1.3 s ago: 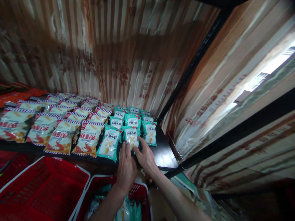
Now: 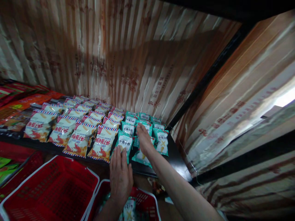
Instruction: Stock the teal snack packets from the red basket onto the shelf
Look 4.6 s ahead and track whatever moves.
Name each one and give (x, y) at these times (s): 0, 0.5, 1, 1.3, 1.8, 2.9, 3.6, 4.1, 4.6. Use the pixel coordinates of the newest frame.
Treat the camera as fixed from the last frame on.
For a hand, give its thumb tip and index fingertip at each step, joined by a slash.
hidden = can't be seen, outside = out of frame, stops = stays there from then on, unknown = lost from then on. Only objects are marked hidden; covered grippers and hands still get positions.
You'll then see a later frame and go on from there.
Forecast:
left hand: (127, 163)/(125, 149) (125, 159)/(127, 146) (126, 157)/(128, 144) (126, 156)/(129, 144) (125, 156)/(128, 143) (125, 153)/(126, 142) (125, 152)/(126, 142) (124, 152)/(127, 142) (124, 152)/(126, 139)
right hand: (138, 126)/(137, 122) (133, 113)/(133, 111) unknown

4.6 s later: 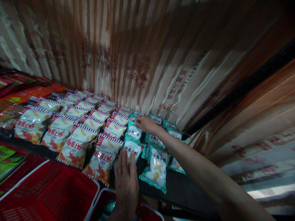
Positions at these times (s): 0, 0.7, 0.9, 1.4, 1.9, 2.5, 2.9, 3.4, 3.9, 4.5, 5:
teal snack packet: (157, 168) (157, 168) (157, 168) (157, 168) (157, 168) (157, 168) (157, 168) (153, 162) (153, 162) (151, 163) (154, 165)
left hand: (129, 166)/(133, 151) (130, 166)/(132, 151) (132, 168)/(132, 154) (102, 189)/(97, 175) (101, 179)/(100, 163) (107, 180)/(93, 170) (141, 205)/(153, 194) (155, 186)/(164, 172) (154, 184)/(161, 169) (156, 180)/(158, 165) (157, 176)/(153, 159)
right hand: (137, 123)/(135, 126) (136, 129)/(132, 128) (134, 140)/(129, 135) (108, 140)/(110, 142) (110, 132)/(108, 133) (169, 157)/(166, 146) (171, 184)/(169, 172) (169, 172)/(166, 162) (165, 154)/(167, 147) (162, 151)/(166, 142) (160, 141)/(164, 135)

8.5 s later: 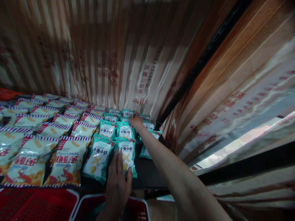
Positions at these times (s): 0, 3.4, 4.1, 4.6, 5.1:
left hand: (127, 166)/(121, 152) (159, 201)/(160, 189) (155, 153)/(148, 139) (152, 150)/(145, 137) (150, 150)/(144, 136)
right hand: (129, 116)/(131, 112) (180, 164)/(176, 156) (162, 123)/(154, 123) (155, 121)/(150, 122) (158, 123)/(152, 124)

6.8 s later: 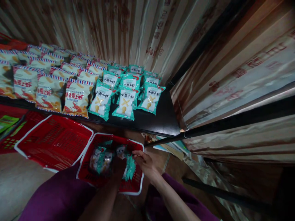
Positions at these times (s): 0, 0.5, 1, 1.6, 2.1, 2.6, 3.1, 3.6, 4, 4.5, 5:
teal snack packet: (125, 156) (131, 152) (141, 147) (156, 132) (161, 131) (146, 108) (142, 117) (145, 123) (150, 116) (140, 126) (145, 129)
right hand: (134, 156)/(133, 155) (136, 155)/(134, 154) (155, 141)/(148, 136) (171, 122)/(162, 117) (177, 117)/(166, 116) (159, 127)/(157, 121) (156, 131)/(155, 131) (166, 139)/(164, 139) (175, 128)/(174, 129) (163, 135)/(165, 138) (176, 130)/(173, 133)

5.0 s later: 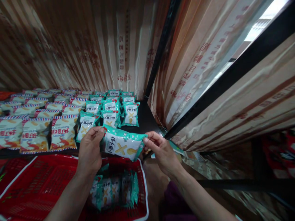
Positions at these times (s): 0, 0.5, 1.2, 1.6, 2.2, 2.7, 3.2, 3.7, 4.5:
teal snack packet: (123, 144) (132, 144) (131, 135) (132, 147) (124, 139) (119, 136) (123, 137) (126, 137) (123, 143)
right hand: (143, 139)/(144, 141) (151, 132)/(153, 137) (152, 138)/(153, 138) (147, 166)/(144, 172) (131, 159)/(128, 161) (137, 144)/(140, 138) (129, 155)/(132, 153) (138, 151)/(140, 154) (138, 156)/(138, 161)

